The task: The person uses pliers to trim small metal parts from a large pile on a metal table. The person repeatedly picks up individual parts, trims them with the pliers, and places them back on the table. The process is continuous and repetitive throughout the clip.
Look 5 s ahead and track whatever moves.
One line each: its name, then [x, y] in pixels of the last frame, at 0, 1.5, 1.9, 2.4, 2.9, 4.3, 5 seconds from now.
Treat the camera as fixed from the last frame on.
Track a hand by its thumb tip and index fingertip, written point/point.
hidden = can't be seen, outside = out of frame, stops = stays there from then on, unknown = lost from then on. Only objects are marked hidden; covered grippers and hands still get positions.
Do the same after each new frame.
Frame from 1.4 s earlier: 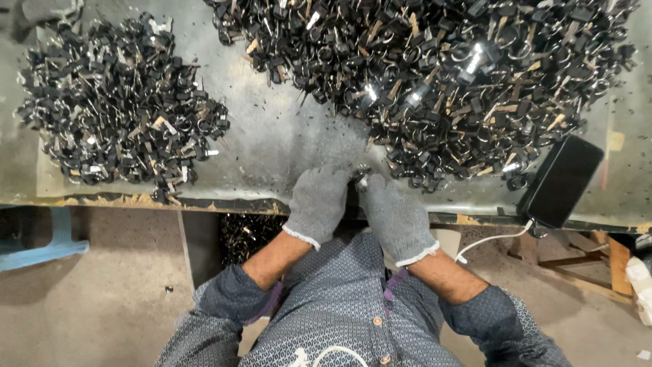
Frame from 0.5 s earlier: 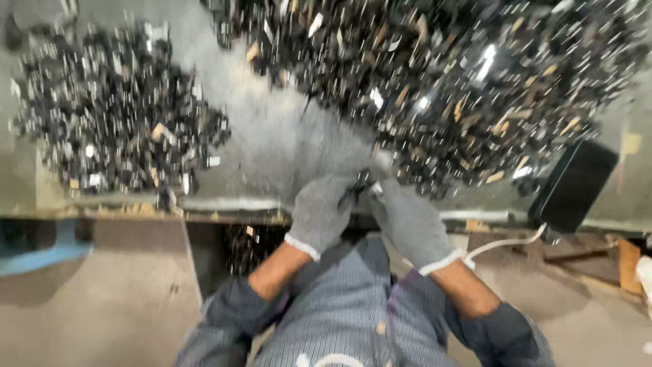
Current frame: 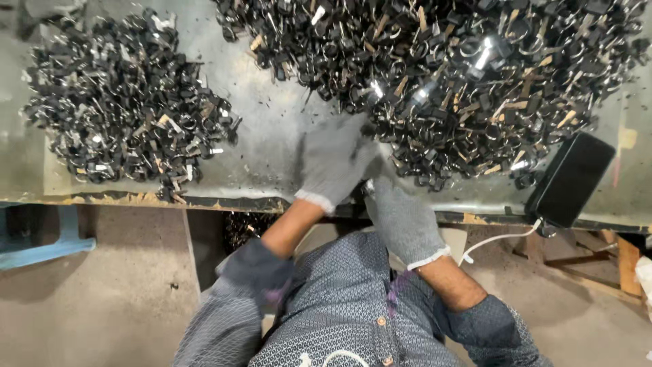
small metal pliers: [370, 187] [362, 177] [358, 180] [364, 185] [352, 199] [360, 181] [363, 184]
black-headed keys on ring: [367, 129] [359, 167] [353, 158] [362, 172] [363, 173] [356, 156] [362, 174]
left hand: [373, 148]/[360, 127] [350, 183]/[355, 165] [343, 181]/[351, 166] [351, 186]/[349, 180] [366, 176]/[375, 160] [344, 180]/[356, 160] [350, 185]/[343, 183]
right hand: [371, 202]/[386, 185] [374, 190]/[384, 184] [360, 191]/[369, 159] [377, 194]/[382, 188] [355, 212]/[364, 202] [371, 185]/[372, 165] [376, 192]/[383, 184]

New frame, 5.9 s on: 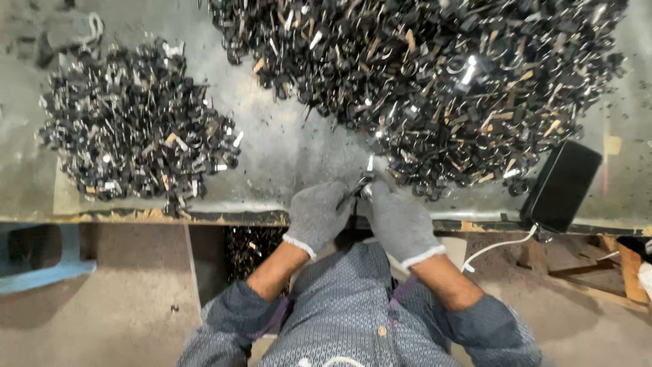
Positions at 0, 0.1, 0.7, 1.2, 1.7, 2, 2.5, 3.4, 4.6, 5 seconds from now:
black-headed keys on ring: [366, 176] [339, 180] [219, 189] stops
black-headed keys on ring: hidden hidden [369, 175] [357, 172] [356, 169] [360, 168] [356, 178] [357, 169] stops
left hand: [348, 198]/[341, 201] [333, 186]/[324, 195] [361, 191]/[365, 174] [347, 189]/[350, 183] [347, 189]/[353, 172] [345, 188]/[356, 173] [351, 193]/[347, 193] [344, 185]/[351, 162] [348, 185]/[351, 168] [346, 182]/[352, 162]
right hand: [371, 202]/[379, 191] [362, 209]/[377, 189] [376, 207]/[390, 197] [378, 195]/[384, 194] [373, 201]/[381, 196] [360, 202]/[370, 197] [374, 202]/[384, 201] [359, 198]/[370, 181] [375, 194]/[373, 154] [373, 191]/[373, 167]

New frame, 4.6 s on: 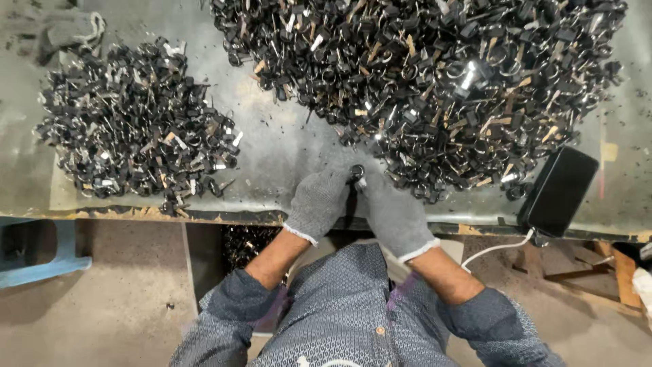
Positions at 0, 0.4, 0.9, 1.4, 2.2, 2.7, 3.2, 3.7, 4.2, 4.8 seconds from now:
small metal pliers: [362, 182] [355, 191] [362, 186] [356, 198] [366, 193] [367, 203] [358, 188] [361, 193] [358, 192] [359, 187]
black-headed keys on ring: [356, 172] [356, 174] [355, 175] [358, 183] [362, 183] [227, 175] stops
black-headed keys on ring: [349, 138] [349, 138] [349, 138] [349, 138] [349, 138] [358, 174] [352, 174] [355, 179] [351, 181] [351, 183]
left hand: [346, 187]/[350, 170] [345, 183]/[351, 164] [345, 189]/[345, 180] [344, 200]/[341, 202] [347, 195]/[338, 196] [363, 176]/[367, 160] [341, 193]/[346, 183] [343, 199]/[347, 185] [345, 193]/[350, 167] [343, 193]/[345, 181]
right hand: [374, 196]/[372, 156] [372, 193]/[372, 169] [376, 202]/[380, 185] [370, 211]/[380, 206] [371, 207]/[382, 198] [364, 210]/[377, 201] [363, 209]/[372, 184] [370, 209]/[376, 183] [363, 211]/[374, 198] [363, 201]/[372, 189]

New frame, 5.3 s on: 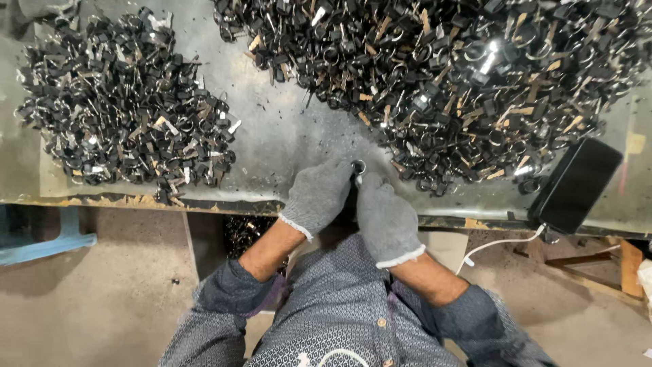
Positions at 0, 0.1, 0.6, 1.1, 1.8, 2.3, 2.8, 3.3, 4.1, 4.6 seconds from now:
small metal pliers: [360, 179] [362, 177] [364, 174] [365, 169] [373, 165] [364, 185] [370, 173] [365, 193] [362, 175] [361, 184]
left hand: [348, 176]/[348, 171] [354, 179]/[355, 168] [349, 180]/[348, 159] [346, 175]/[347, 160] [345, 180]/[350, 162] [348, 175]/[349, 166] [346, 180]/[354, 168] [351, 171]/[347, 158] [345, 174]/[345, 164] [346, 184]/[342, 180]
right hand: [374, 194]/[382, 185] [364, 192]/[373, 180] [369, 180]/[371, 165] [377, 189]/[378, 172] [372, 183]/[384, 167] [375, 195]/[382, 181] [366, 186]/[377, 175] [369, 206]/[377, 196] [376, 187]/[384, 172] [352, 196]/[366, 190]

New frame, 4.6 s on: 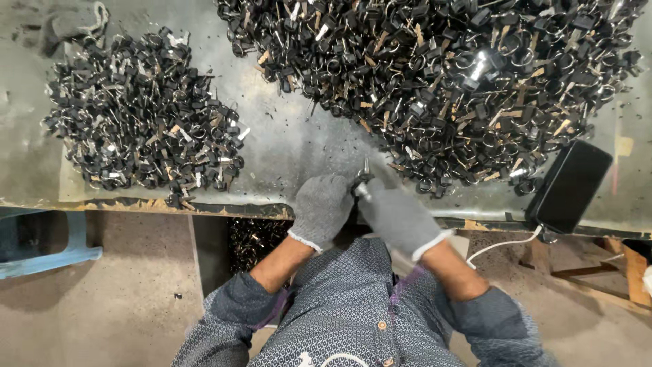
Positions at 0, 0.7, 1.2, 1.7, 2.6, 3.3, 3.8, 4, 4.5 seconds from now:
small metal pliers: [363, 191] [367, 184] [370, 187] [362, 179] [359, 178] [367, 186] [386, 186] [366, 178] [375, 180]
black-headed keys on ring: [363, 177] [238, 114] stops
black-headed keys on ring: hidden [329, 96] [357, 162] [360, 164] [362, 162] [360, 164] [355, 166] [358, 162] [361, 162]
left hand: [348, 192]/[345, 188] [350, 125]/[336, 114] [352, 177]/[349, 162] [347, 185]/[352, 169] [347, 179]/[354, 160] [354, 192]/[343, 192] [362, 178]/[361, 157] [349, 179]/[353, 164] [355, 181]/[356, 167]
right hand: [354, 203]/[368, 196] [359, 198]/[379, 186] [368, 201]/[381, 198] [373, 197]/[381, 175] [351, 188]/[361, 177] [365, 198]/[373, 188] [379, 197]/[390, 176] [366, 197]/[377, 166] [371, 197]/[377, 178]

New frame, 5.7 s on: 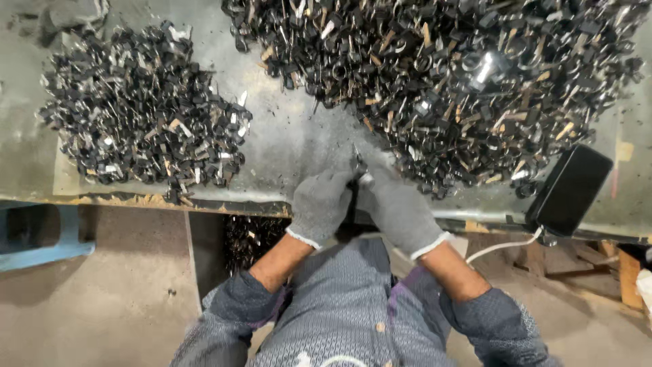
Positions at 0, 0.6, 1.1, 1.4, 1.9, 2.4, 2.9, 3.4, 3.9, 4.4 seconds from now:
small metal pliers: [365, 178] [369, 184] [367, 183] [368, 193] [367, 179] [367, 178] [367, 177] [363, 187] [376, 171] [364, 186]
black-headed keys on ring: [360, 165] [364, 176] [243, 137] stops
black-headed keys on ring: hidden hidden [304, 94] [370, 170] [370, 164] [375, 163] [369, 162] [365, 162] [369, 165] [372, 170]
left hand: [349, 183]/[349, 169] [356, 190]/[353, 185] [315, 103]/[306, 101] [362, 177]/[365, 163] [347, 181]/[357, 166] [356, 177]/[368, 154] [353, 182]/[362, 161] [345, 180]/[354, 161] [349, 181]/[352, 164] [345, 187]/[364, 167]
right hand: [373, 187]/[377, 174] [378, 199]/[382, 179] [374, 199]/[385, 193] [372, 202]/[381, 200] [374, 200]/[379, 185] [378, 194]/[382, 183] [376, 186]/[384, 180] [382, 192]/[380, 177] [375, 183]/[386, 168] [368, 201]/[379, 194]

